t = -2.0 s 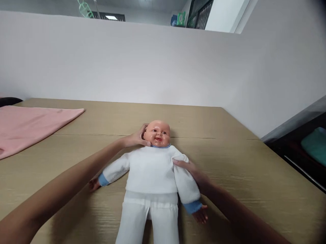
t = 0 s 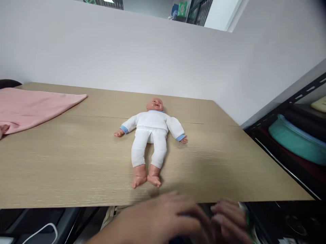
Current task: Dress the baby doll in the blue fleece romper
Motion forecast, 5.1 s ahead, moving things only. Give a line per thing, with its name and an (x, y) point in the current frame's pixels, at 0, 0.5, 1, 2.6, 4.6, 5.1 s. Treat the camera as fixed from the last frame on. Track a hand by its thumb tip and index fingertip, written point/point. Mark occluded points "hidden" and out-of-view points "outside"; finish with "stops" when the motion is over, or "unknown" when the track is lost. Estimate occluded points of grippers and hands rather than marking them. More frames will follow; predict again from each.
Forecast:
blue fleece romper: hidden (175, 216) (192, 227) (158, 132) (147, 186) (143, 179)
left hand: outside (161, 226)/(165, 216) unknown
right hand: (203, 195)/(208, 189) (183, 210)/(176, 201) (211, 240)/(204, 240) (169, 133)/(164, 127) unknown

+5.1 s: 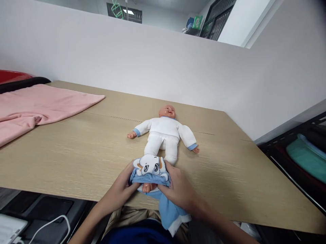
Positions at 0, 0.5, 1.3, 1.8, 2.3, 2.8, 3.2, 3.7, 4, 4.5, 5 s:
blue fleece romper: (155, 183) (161, 172) (165, 172) (169, 171) (173, 173) (174, 178) (176, 177) (177, 185) (176, 189) (176, 186) (174, 185)
left hand: (141, 178)/(144, 161) (144, 166)/(150, 151) (149, 151)/(150, 142) (172, 156)/(172, 151) (176, 157)/(177, 156) (165, 176)/(166, 175) (179, 180)/(174, 176) (172, 182)/(170, 171) (166, 188)/(175, 172) (172, 179)/(181, 172) (169, 179)/(181, 171)
right hand: (160, 181)/(155, 170) (158, 173)/(156, 164) (176, 162)/(174, 157) (181, 180)/(178, 177) (190, 183)/(180, 176) (186, 188)/(173, 180) (182, 181)/(181, 165) (182, 191)/(180, 171) (182, 202)/(179, 171) (185, 189)/(179, 177) (181, 188)/(183, 177)

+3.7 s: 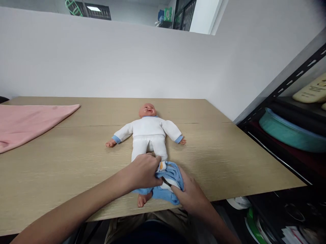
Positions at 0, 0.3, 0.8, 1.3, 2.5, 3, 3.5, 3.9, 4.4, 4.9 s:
blue fleece romper: (166, 181) (164, 186) (164, 183) (163, 182) (157, 166) (156, 167) (154, 162) (152, 151) (152, 142) (152, 146)
left hand: (160, 180)/(157, 169) (154, 188)/(162, 169) (160, 177)/(167, 167) (156, 178)/(167, 167) (164, 167)/(167, 153) (146, 169)/(143, 160) (144, 166)/(144, 156) (142, 140)/(141, 140) (145, 129)/(145, 130) (137, 135)/(140, 135)
right hand: (172, 186)/(169, 166) (172, 197)/(166, 167) (174, 183)/(168, 172) (170, 183)/(172, 172) (174, 168)/(170, 161) (168, 149)/(167, 151) (163, 144)/(163, 144) (164, 136)/(164, 136) (162, 126)/(161, 129) (170, 135)/(167, 137)

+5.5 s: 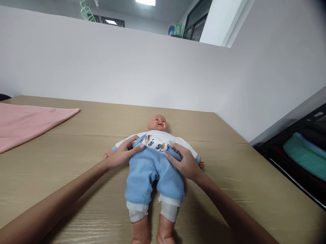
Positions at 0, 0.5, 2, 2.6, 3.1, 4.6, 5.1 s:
blue fleece romper: (155, 168) (155, 159) (157, 160) (156, 159) (155, 157) (155, 165) (156, 164)
left hand: (145, 146)/(144, 147) (144, 137)/(144, 138) (136, 138)/(138, 139) (135, 138)/(136, 141) (136, 148)/(139, 148) unknown
right hand: (166, 152)/(168, 151) (165, 137)/(162, 142) (180, 146)/(180, 147) (134, 134)/(129, 134) (141, 128)/(133, 126) (143, 131)/(144, 132) (147, 130)/(148, 130)

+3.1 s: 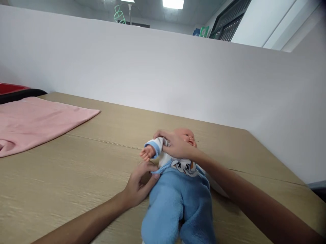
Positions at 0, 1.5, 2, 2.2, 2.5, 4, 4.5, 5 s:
baby doll in white outfit: (181, 175) (175, 179) (177, 179) (177, 178) (181, 179) (178, 177) (180, 182) (183, 184)
blue fleece romper: (180, 195) (176, 200) (177, 199) (180, 199) (183, 201) (180, 202) (183, 209) (184, 206)
right hand: (162, 147)/(154, 143) (163, 149)/(164, 150) (168, 149)/(168, 148) (169, 148)/(169, 150) (172, 151)/(174, 152) (228, 196)/(228, 175) (221, 184)/(230, 173) (228, 186)/(219, 185)

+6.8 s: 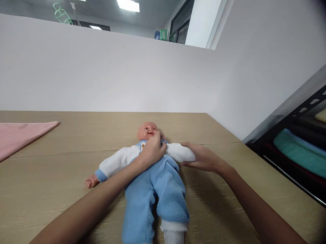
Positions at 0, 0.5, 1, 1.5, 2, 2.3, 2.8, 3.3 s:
left hand: (163, 142)/(165, 141) (165, 143)/(161, 141) (133, 165)/(130, 167) (132, 161)/(131, 169) (132, 161)/(129, 168) (132, 164)/(130, 169) (132, 163)/(130, 167) (175, 158)/(173, 151)
right hand: (182, 165)/(179, 148) (189, 162)/(187, 150) (177, 156)/(175, 160) (178, 166)/(176, 165) (176, 156)/(175, 161) (176, 156)/(175, 160) (179, 159)/(178, 163) (177, 170)/(180, 172)

